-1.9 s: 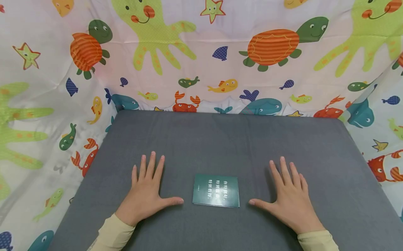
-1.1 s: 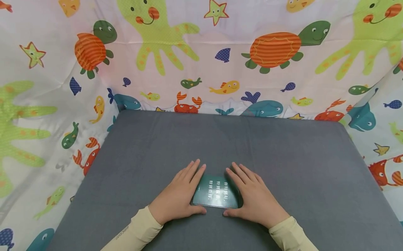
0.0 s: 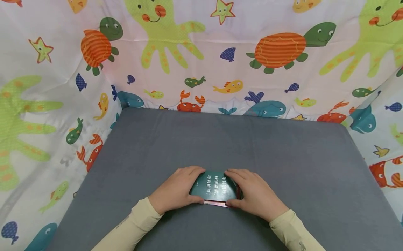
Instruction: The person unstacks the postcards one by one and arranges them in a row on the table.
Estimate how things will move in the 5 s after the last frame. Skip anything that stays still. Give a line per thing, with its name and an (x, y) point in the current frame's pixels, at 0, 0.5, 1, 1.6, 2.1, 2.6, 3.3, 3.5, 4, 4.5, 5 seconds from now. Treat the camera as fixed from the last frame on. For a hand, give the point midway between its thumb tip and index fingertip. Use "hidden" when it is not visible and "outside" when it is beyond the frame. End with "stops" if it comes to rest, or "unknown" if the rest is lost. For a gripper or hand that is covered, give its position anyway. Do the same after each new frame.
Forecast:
green postcard with three lines of small white text: (215, 186) (178, 158) (154, 148) stops
red postcard: (217, 204) (217, 204) (217, 204) (217, 204) (217, 204) (217, 204) (220, 191) (220, 191) (214, 186) (197, 161) (190, 152)
left hand: (207, 184) (173, 157) (151, 145) (149, 144) (147, 143) (180, 157) (209, 186) (210, 185) (206, 181) (192, 159) (185, 149)
right hand: (226, 186) (191, 159) (167, 148) (165, 147) (188, 135) (226, 160) (231, 191) (232, 191) (227, 186) (212, 163) (205, 153)

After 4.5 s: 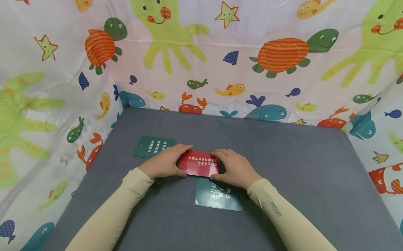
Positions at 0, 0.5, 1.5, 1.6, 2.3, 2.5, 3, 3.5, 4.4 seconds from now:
red postcard: (199, 163) (191, 154) (190, 152) (189, 152) (197, 151) stops
teal postcard with large white characters: (219, 195) (219, 195) (219, 195) (219, 195) (219, 195) (219, 195) (223, 195) (223, 193) (231, 163)
left hand: (192, 160) (186, 150) (185, 150) (185, 150) (192, 153) (203, 166) (210, 189) (211, 188) (220, 161)
right hand: (212, 165) (206, 155) (204, 153) (204, 153) (224, 167) (228, 178) (230, 192) (232, 192) (239, 164)

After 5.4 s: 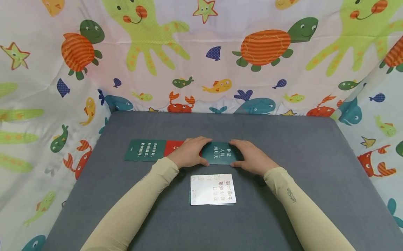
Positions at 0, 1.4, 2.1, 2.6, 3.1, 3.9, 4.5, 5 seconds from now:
white postcard with red text: (212, 189) (211, 189) (212, 190) (222, 184) (250, 161) (267, 155) stops
left hand: (213, 152) (204, 184) (204, 186) (214, 179) (239, 157) (254, 153) (253, 153) (222, 168)
right hand: (231, 153) (222, 185) (224, 189) (233, 182) (258, 160) (272, 154) (270, 153) (231, 174)

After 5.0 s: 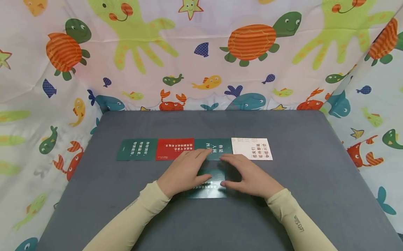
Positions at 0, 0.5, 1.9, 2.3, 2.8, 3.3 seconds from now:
green postcard with two lines of small white text: (208, 184) (201, 184) (206, 183) (244, 164) (280, 148) (293, 148)
left hand: (214, 164) (193, 181) (200, 181) (235, 163) (268, 148) (283, 147)
right hand: (223, 169) (210, 184) (216, 181) (250, 164) (283, 148) (295, 147)

